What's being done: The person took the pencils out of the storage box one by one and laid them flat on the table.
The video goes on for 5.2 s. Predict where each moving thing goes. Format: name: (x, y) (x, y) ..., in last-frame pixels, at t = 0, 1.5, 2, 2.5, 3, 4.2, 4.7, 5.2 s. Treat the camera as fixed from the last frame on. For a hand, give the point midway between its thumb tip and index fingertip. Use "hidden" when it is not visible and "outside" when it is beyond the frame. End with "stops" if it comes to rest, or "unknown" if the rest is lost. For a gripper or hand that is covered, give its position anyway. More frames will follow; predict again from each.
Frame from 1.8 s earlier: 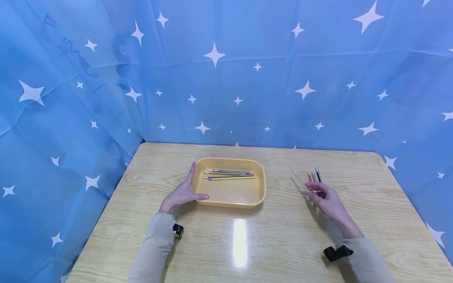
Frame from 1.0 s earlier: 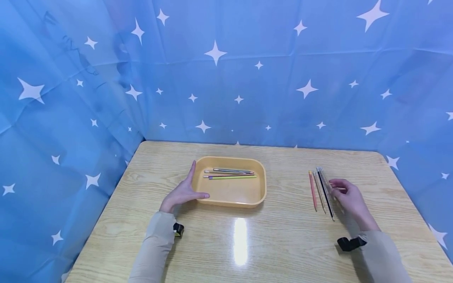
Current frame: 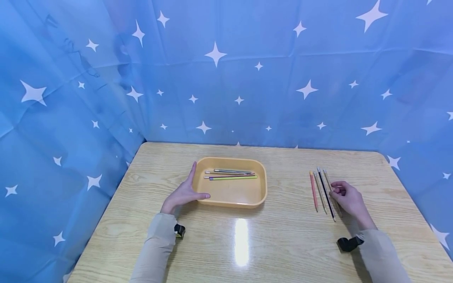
lime green pencil: (234, 178) (234, 178) (234, 178) (234, 178) (234, 178) (233, 184) (233, 188) (233, 183)
right hand: (337, 189) (293, 172) (272, 169) (249, 174) (236, 178) (237, 186) stops

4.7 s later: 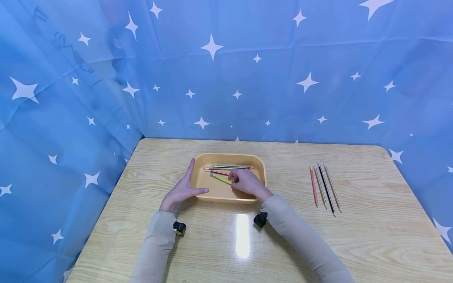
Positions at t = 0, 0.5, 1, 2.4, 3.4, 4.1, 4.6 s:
lime green pencil: (231, 184) (232, 180) (233, 176) (258, 179) (297, 181) (333, 189) (342, 190)
right hand: (236, 183) (234, 180) (235, 174) (263, 179) (302, 179) (337, 183) (346, 186)

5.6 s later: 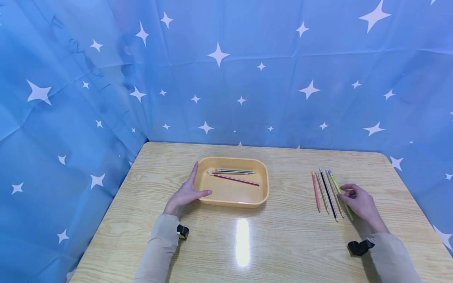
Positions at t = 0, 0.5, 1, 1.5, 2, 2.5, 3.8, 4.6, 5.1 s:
right hand: (345, 192) (347, 191) (347, 189) (308, 173) (265, 175) (245, 179) (242, 182) (239, 185) (237, 182)

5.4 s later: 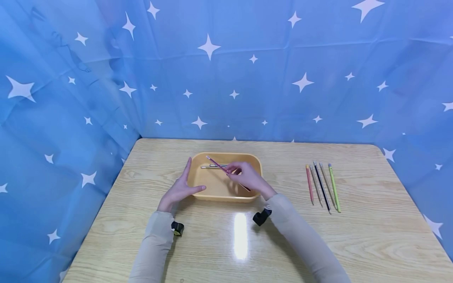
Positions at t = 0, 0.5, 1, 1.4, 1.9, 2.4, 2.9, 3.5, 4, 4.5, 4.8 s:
dark red pencil: (229, 174) (241, 173) (259, 175) (278, 175) (296, 180) (303, 181) (304, 183) (307, 185) stops
right hand: (232, 174) (245, 173) (265, 175) (284, 175) (302, 178) (310, 179) (310, 181) (307, 181) (280, 177) (253, 172) (244, 171)

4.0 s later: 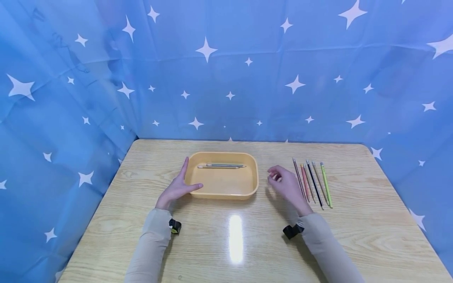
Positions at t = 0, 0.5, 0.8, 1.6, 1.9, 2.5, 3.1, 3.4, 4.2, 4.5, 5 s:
tan pencil with silver end: (220, 167) (220, 167) (220, 167) (220, 167) (220, 167) (220, 176) (221, 180) (222, 181) (227, 171) (238, 169) (255, 168)
right hand: (275, 175) (249, 170) (240, 169) (224, 172) (226, 171) (228, 177) (228, 181) (226, 182) (233, 173) (243, 169) (261, 169)

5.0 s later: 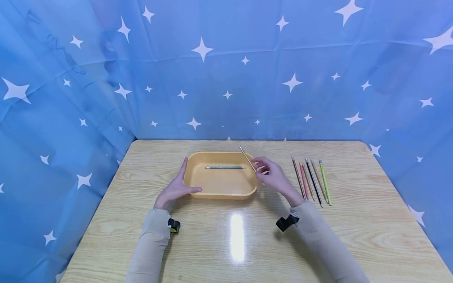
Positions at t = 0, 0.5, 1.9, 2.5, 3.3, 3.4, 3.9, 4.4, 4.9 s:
tan pencil with silver end: (253, 167) (269, 171) (292, 180) (290, 180) stops
right hand: (260, 168) (275, 172) (300, 176) (296, 178) (277, 171) (274, 170) (260, 164) (247, 163) (236, 164)

